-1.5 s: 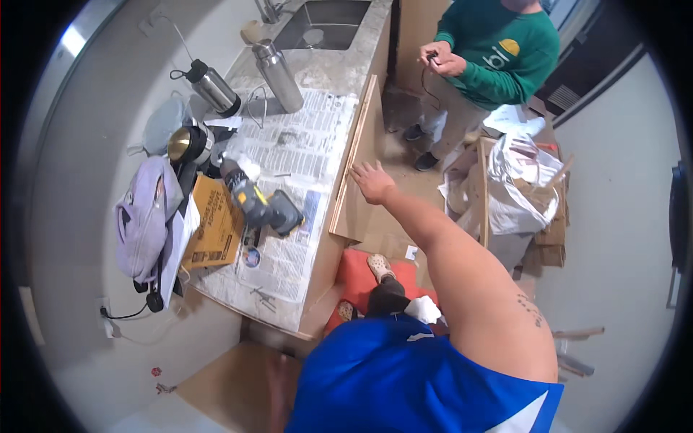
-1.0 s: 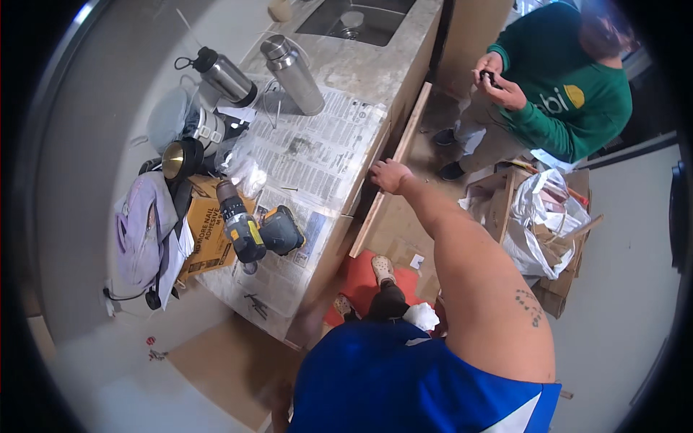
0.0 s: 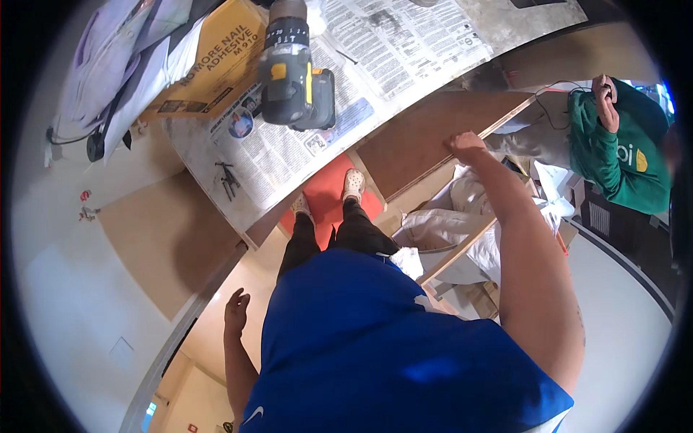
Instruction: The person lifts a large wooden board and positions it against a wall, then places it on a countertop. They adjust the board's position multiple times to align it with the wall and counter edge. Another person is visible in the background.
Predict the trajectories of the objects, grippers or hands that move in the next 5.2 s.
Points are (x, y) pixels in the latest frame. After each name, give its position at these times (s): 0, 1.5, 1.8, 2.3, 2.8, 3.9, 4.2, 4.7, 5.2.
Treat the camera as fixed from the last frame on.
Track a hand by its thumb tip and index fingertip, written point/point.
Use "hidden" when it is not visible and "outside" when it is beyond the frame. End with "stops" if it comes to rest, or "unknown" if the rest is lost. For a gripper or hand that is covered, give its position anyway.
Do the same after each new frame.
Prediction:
large plywood board: (424, 141) (374, 236) (319, 256) (253, 282) (247, 283) (181, 356) (156, 355) (141, 376) (140, 389)
left hand: (249, 296)/(243, 290) (224, 291)/(224, 281) (227, 283)/(246, 280) (223, 292)/(231, 285) (215, 299)/(222, 292) (192, 319)/(205, 305) (215, 301)/(225, 301) (226, 320)/(235, 319) (225, 325)/(236, 326)
right hand: (454, 147)/(451, 146) (430, 246)/(416, 233) (354, 273)/(347, 262) (297, 299)/(291, 288) (284, 302)/(278, 291) outside outside outside outside

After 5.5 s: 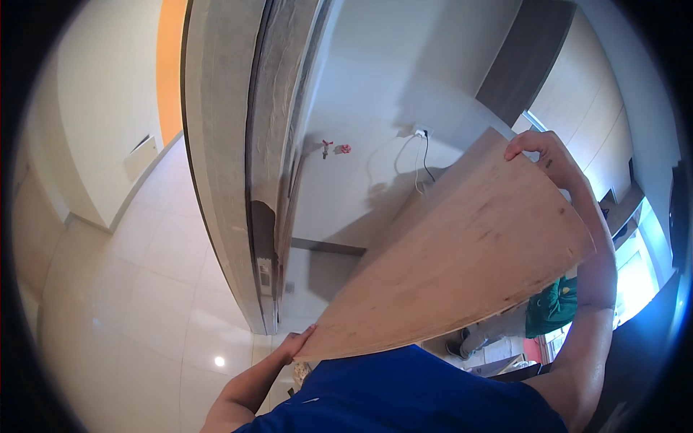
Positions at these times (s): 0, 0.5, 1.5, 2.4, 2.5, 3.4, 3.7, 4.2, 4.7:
large plywood board: (466, 254) (456, 223) (384, 260) (385, 275) (385, 274) (381, 233) (380, 227) stops
left hand: (313, 325)/(312, 343) (315, 281)/(314, 296) (279, 322)/(268, 333) (285, 321)/(272, 331) (289, 321)/(276, 333) (300, 278)/(282, 291) (298, 263)/(279, 272) (293, 263)/(274, 273) (293, 265)/(275, 272)
right hand: (518, 169)/(514, 157) (571, 158)/(564, 145) (467, 270)/(464, 282) (463, 284)/(461, 297) (462, 281)/(461, 293) (447, 241)/(445, 252) (441, 233)/(439, 244) (438, 231)/(436, 242) (451, 248)/(456, 245)

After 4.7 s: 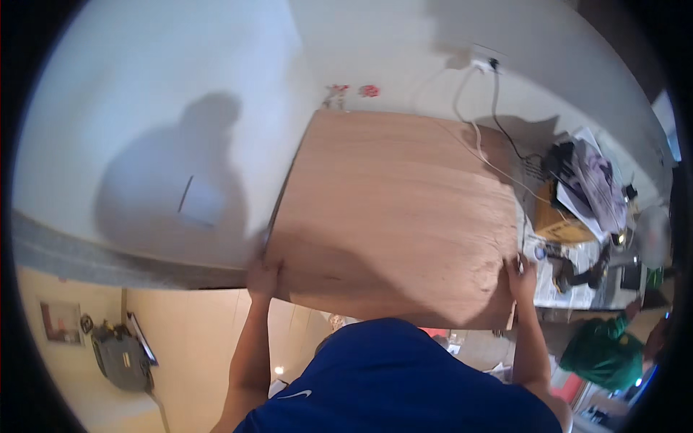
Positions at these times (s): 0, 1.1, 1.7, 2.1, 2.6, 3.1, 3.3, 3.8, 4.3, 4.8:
large plywood board: (398, 214) (384, 218) (382, 215) (377, 219) (381, 217) (399, 213) (401, 208) (393, 215) (373, 222) (365, 222)
left hand: (281, 260)/(268, 263) (278, 248)/(273, 262) (293, 292)/(286, 291) (296, 280)/(291, 272) (297, 276)/(295, 270) (288, 276)/(292, 272) (284, 274)/(288, 270) (283, 277)/(287, 273) (293, 271)/(293, 268) (289, 264)/(287, 264)
right hand: (509, 262)/(522, 257) (510, 277)/(507, 286) (506, 280)/(504, 287) (498, 285)/(496, 285) (491, 293)/(491, 299) (489, 223)/(490, 225) (489, 192)/(486, 208) (479, 220)/(481, 220) (492, 294)/(502, 286) (493, 300)/(490, 317)

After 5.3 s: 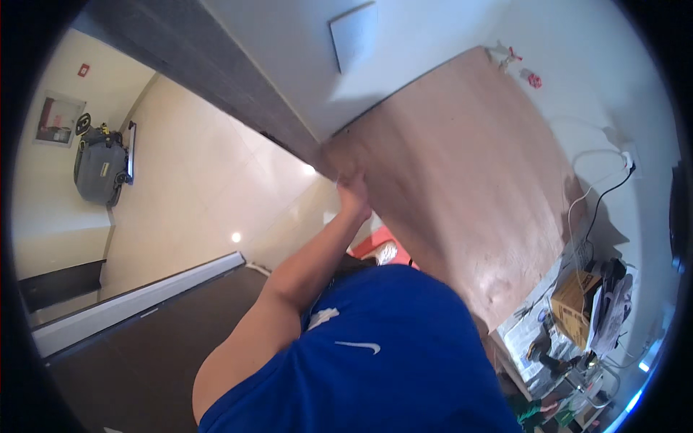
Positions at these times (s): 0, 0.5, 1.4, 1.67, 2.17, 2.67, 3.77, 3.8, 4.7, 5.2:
large plywood board: (460, 179) (461, 184) (474, 173) (482, 175) (494, 191) (497, 199) (486, 218) (485, 217) (491, 214) (506, 235)
left hand: (361, 160)/(356, 159) (366, 162)/(361, 161) (355, 155)/(347, 151) (351, 157)/(352, 154) (352, 152)/(360, 152) (346, 146)/(354, 148) (346, 143)/(333, 164) (347, 143)/(334, 165) (368, 196)/(350, 197) (510, 291)/(526, 287)
right hand: (479, 324)/(475, 328) (475, 329)/(470, 331) (498, 325)/(481, 329) (493, 318)/(474, 326) (520, 275)/(512, 290) (544, 245)/(535, 243) (480, 299)/(477, 301) (477, 300)/(474, 302) (474, 285)/(500, 299) (469, 291)/(502, 299)

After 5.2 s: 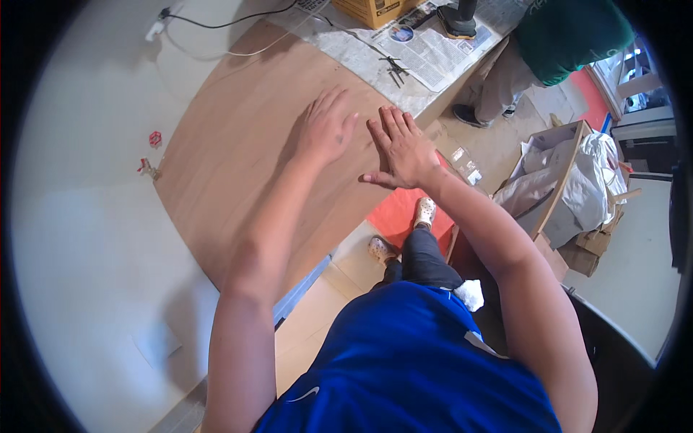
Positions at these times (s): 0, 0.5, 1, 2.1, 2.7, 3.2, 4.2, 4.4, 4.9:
large plywood board: (279, 157) (275, 153) (265, 161) (267, 165) (264, 163) (275, 164) (267, 162) stops
left hand: (354, 118)/(347, 93) (369, 120)/(368, 94) (371, 119)/(361, 86) (374, 114)/(355, 84) (374, 105)/(356, 86) (388, 199)/(371, 182) (260, 292)/(264, 287) (258, 287)/(262, 284) (268, 275)/(271, 284)
right hand: (367, 176)/(377, 118) (371, 172)/(377, 126) (376, 172)/(377, 126) (379, 162)/(376, 121) (381, 158)/(374, 118) (380, 155)/(372, 116) (377, 159)/(371, 119) (376, 161)/(373, 117) (381, 174)/(372, 119)

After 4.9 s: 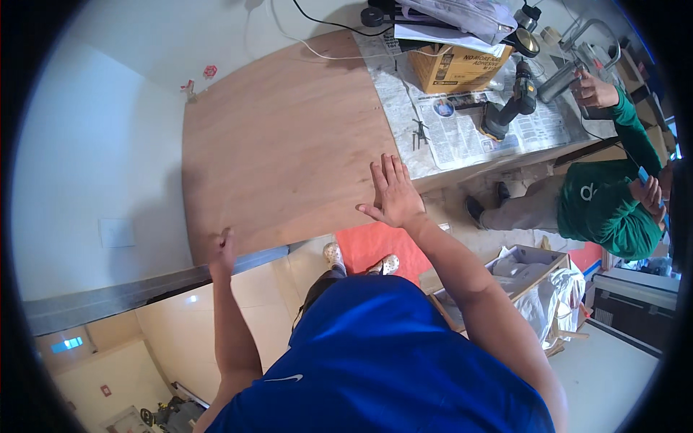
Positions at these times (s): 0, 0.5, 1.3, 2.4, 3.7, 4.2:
left hand: (233, 233)/(230, 242) (295, 185)/(266, 174) stops
right hand: (362, 207)/(380, 161) (361, 207)/(379, 162) (362, 206)/(380, 161) (416, 184)/(418, 165) (429, 235)/(423, 239) (442, 267)/(448, 273)

